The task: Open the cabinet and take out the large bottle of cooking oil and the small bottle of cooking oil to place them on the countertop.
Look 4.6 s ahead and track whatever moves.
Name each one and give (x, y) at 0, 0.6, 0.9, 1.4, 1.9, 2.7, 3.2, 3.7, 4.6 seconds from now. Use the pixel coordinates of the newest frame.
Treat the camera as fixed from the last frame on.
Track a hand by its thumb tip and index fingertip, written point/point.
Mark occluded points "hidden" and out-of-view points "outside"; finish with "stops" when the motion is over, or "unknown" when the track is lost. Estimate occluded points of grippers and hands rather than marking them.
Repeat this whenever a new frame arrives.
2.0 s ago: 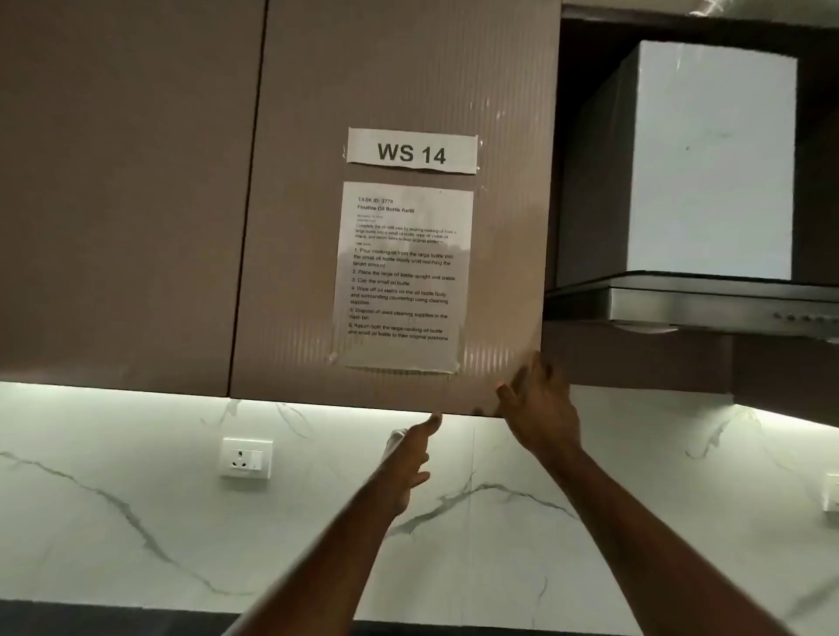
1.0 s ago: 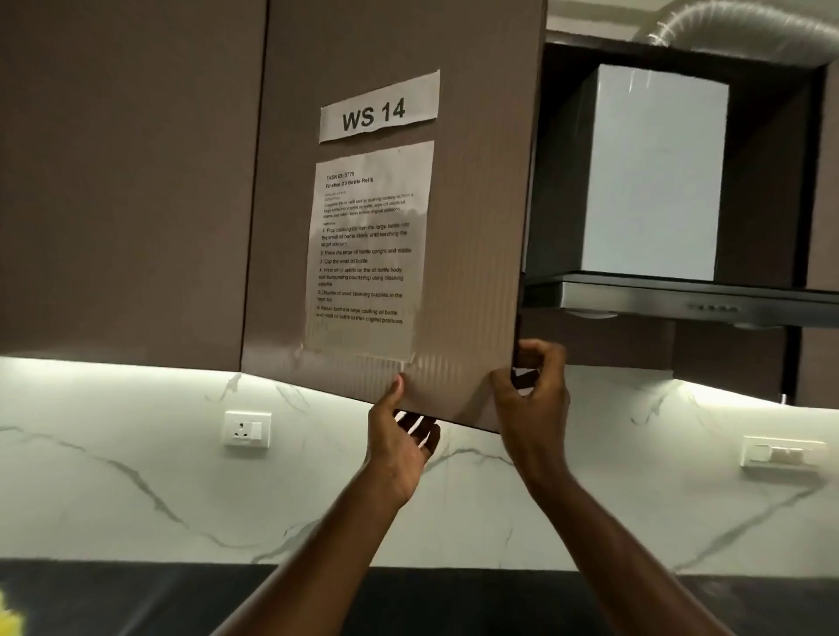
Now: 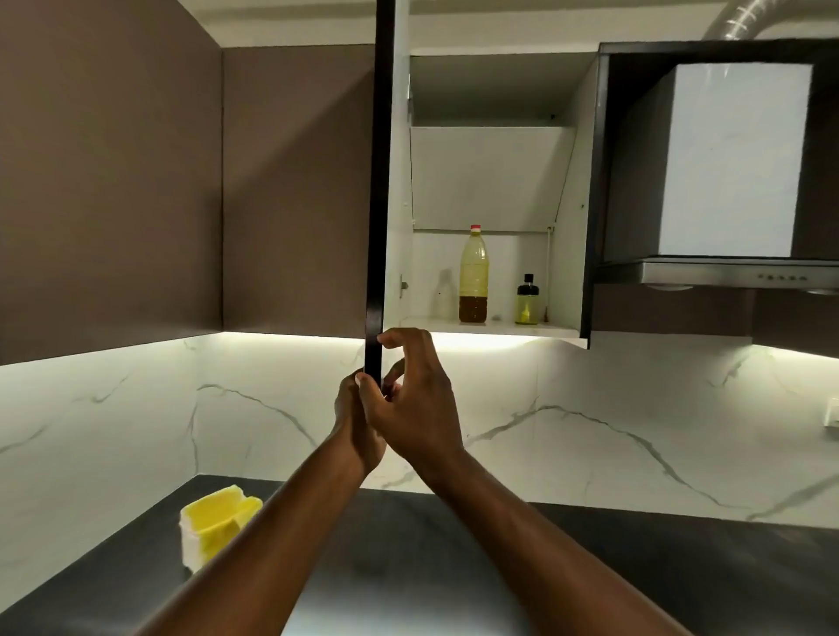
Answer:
brown cabinet door with paper labels: (388, 177) (304, 235) stops
large clear plastic oil bottle: (473, 277) (473, 277) (473, 277) (473, 277) (473, 277) (479, 275) (484, 287) (476, 397) (456, 536)
small glass oil bottle: (527, 307) (527, 307) (527, 307) (527, 307) (527, 307) (525, 302) (544, 322) (541, 435) (526, 586)
red bottle cap: (476, 227) (476, 227) (476, 227) (476, 227) (476, 227) (481, 224) (487, 220) (479, 329) (455, 487)
black lid with yellow brush: (528, 286) (528, 286) (528, 286) (528, 286) (528, 286) (527, 283) (548, 295) (545, 404) (529, 552)
left hand: (369, 373)/(391, 380) (369, 396)/(378, 401) (429, 343)/(419, 332) (489, 301)/(466, 275) (497, 297)/(455, 280) (499, 303)/(476, 294) (505, 325)/(475, 307) (501, 438)/(467, 413) (477, 570)/(452, 537)
right hand: (356, 375)/(384, 336) (420, 378)/(445, 340) (500, 338)/(527, 306) (541, 301)/(560, 281) (521, 303)/(540, 297) (514, 299)/(533, 297) (528, 319)/(541, 311) (524, 432)/(541, 418) (516, 579)/(530, 564)

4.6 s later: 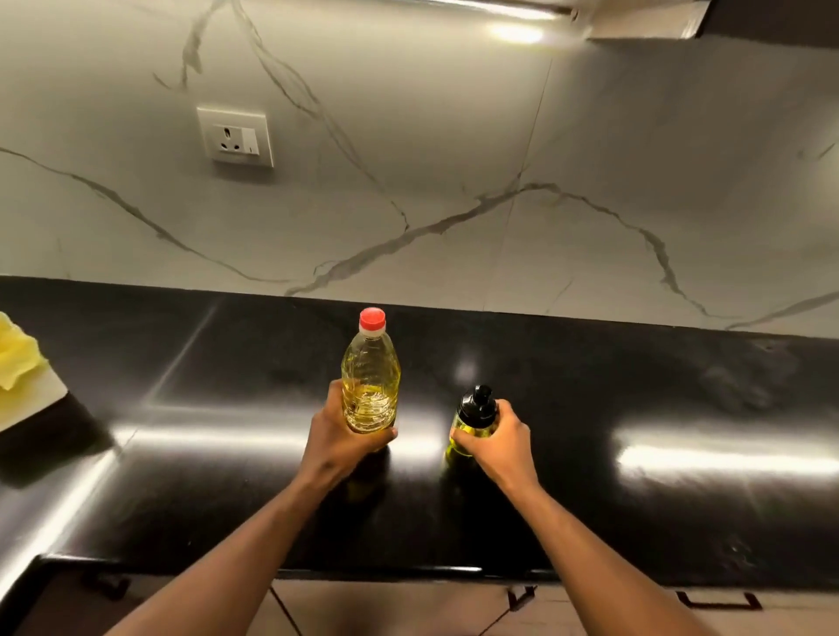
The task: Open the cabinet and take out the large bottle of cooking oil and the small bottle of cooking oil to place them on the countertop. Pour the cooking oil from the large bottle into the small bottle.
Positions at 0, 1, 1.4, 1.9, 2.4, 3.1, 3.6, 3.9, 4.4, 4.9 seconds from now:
large clear plastic oil bottle: (371, 387) (363, 400) (363, 400) (363, 400) (363, 400) (363, 400) (363, 400) (363, 400) (363, 400) (363, 407)
left hand: (397, 435)/(363, 389) (340, 369)/(266, 292) unknown
right hand: (454, 437)/(477, 416) (437, 354)/(472, 293) unknown

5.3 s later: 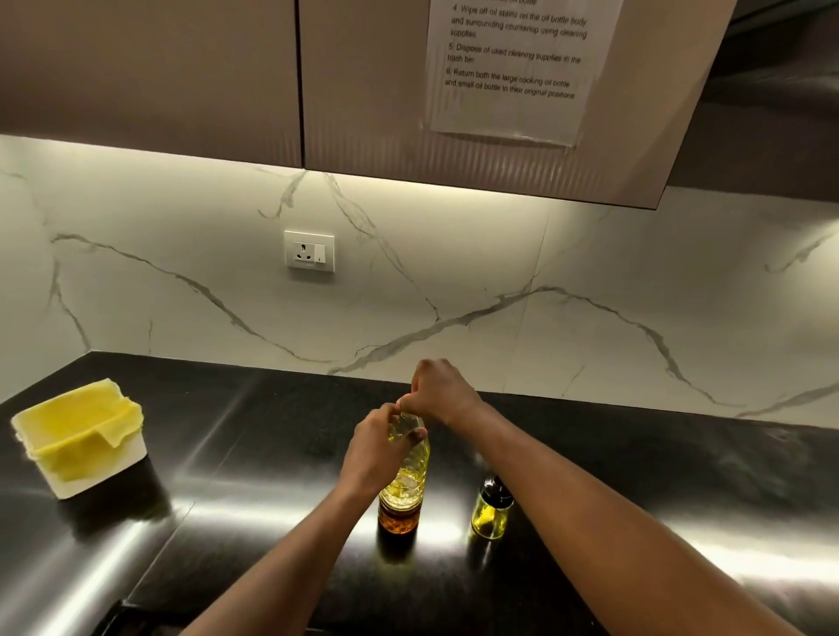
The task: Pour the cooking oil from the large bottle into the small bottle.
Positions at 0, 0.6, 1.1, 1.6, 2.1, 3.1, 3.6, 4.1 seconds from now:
red bottle cap: (412, 399) (411, 398) (458, 392) (535, 533) (531, 572) stops
black lid with yellow brush: (496, 492) (496, 492) (496, 492) (496, 492) (496, 492) (546, 457) (573, 521) (577, 534)
left hand: (423, 430)/(409, 415) (422, 431)/(408, 414) (431, 436)/(400, 394) (488, 532)/(480, 487) (495, 545)/(470, 495) (533, 490)/(489, 437) (557, 526)/(547, 479) (539, 551)/(529, 498)
right hand: (398, 400)/(418, 403) (394, 398)/(417, 401) (450, 395)/(458, 391) (531, 541)/(529, 523) (525, 544)/(523, 509) (552, 458)/(550, 446) (577, 538)/(586, 533) (571, 545)/(581, 536)

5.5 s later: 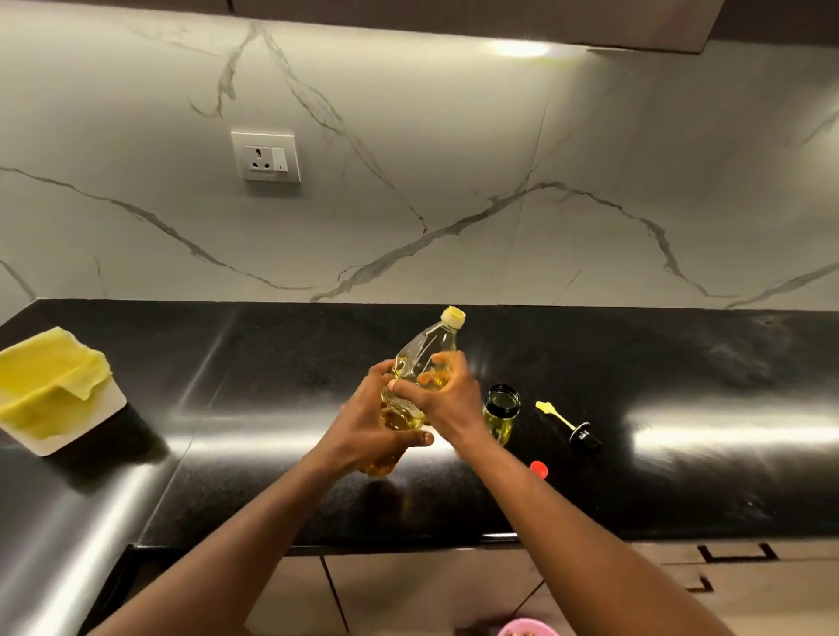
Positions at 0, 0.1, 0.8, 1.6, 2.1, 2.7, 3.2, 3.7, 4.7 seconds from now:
large clear plastic oil bottle: (410, 391) (412, 395) (421, 432) (418, 418) (423, 410) (421, 406) stops
left hand: (434, 438)/(403, 365) (436, 442)/(406, 365) (428, 464)/(428, 391) (424, 443)/(429, 382) (431, 436)/(435, 376) (428, 433)/(434, 374) (424, 432)/(432, 374) stops
right hand: (393, 381)/(433, 355) (396, 382)/(435, 360) (422, 403)/(449, 397) (432, 381)/(443, 402) (438, 372)/(448, 394) (435, 373)/(444, 392) stops

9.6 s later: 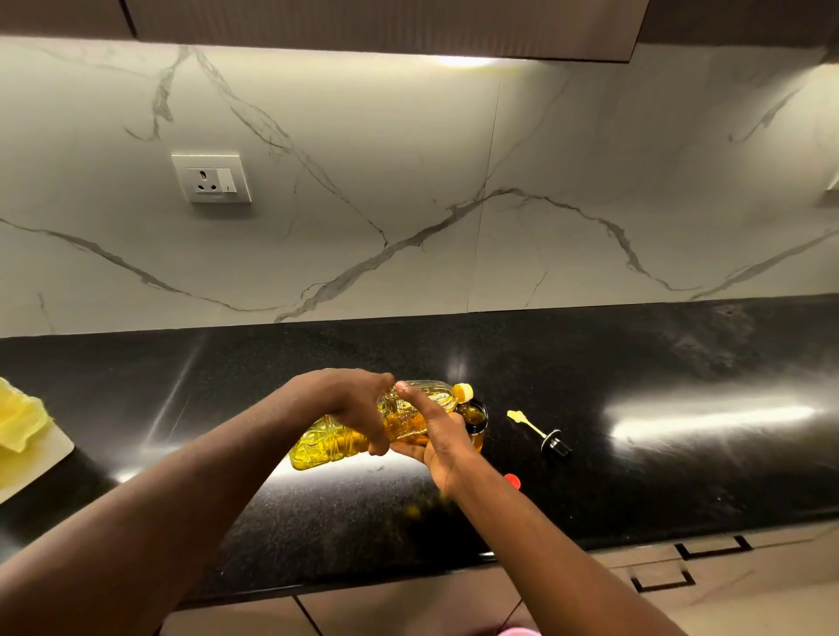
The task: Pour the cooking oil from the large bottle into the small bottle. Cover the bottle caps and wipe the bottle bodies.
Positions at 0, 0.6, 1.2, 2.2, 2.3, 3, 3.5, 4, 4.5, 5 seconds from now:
large clear plastic oil bottle: (381, 422) (382, 423) (383, 424) (386, 425) (386, 427) (378, 391) (357, 409) stops
left hand: (381, 450)/(393, 381) (382, 451)/(393, 383) (383, 450)/(394, 381) (385, 452)/(395, 385) (387, 455)/(396, 389) (402, 429)/(377, 377) (379, 433)/(353, 397) (377, 476)/(348, 441) (482, 516)/(477, 463) (471, 519)/(468, 476)
right hand: (394, 387)/(414, 399) (394, 386)/(415, 400) (394, 388)/(413, 401) (396, 390)/(415, 402) (395, 392)/(415, 404) (353, 387)/(398, 341) (334, 417)/(363, 353) (382, 400)/(397, 350) (493, 460)/(494, 441) (505, 495)/(501, 470)

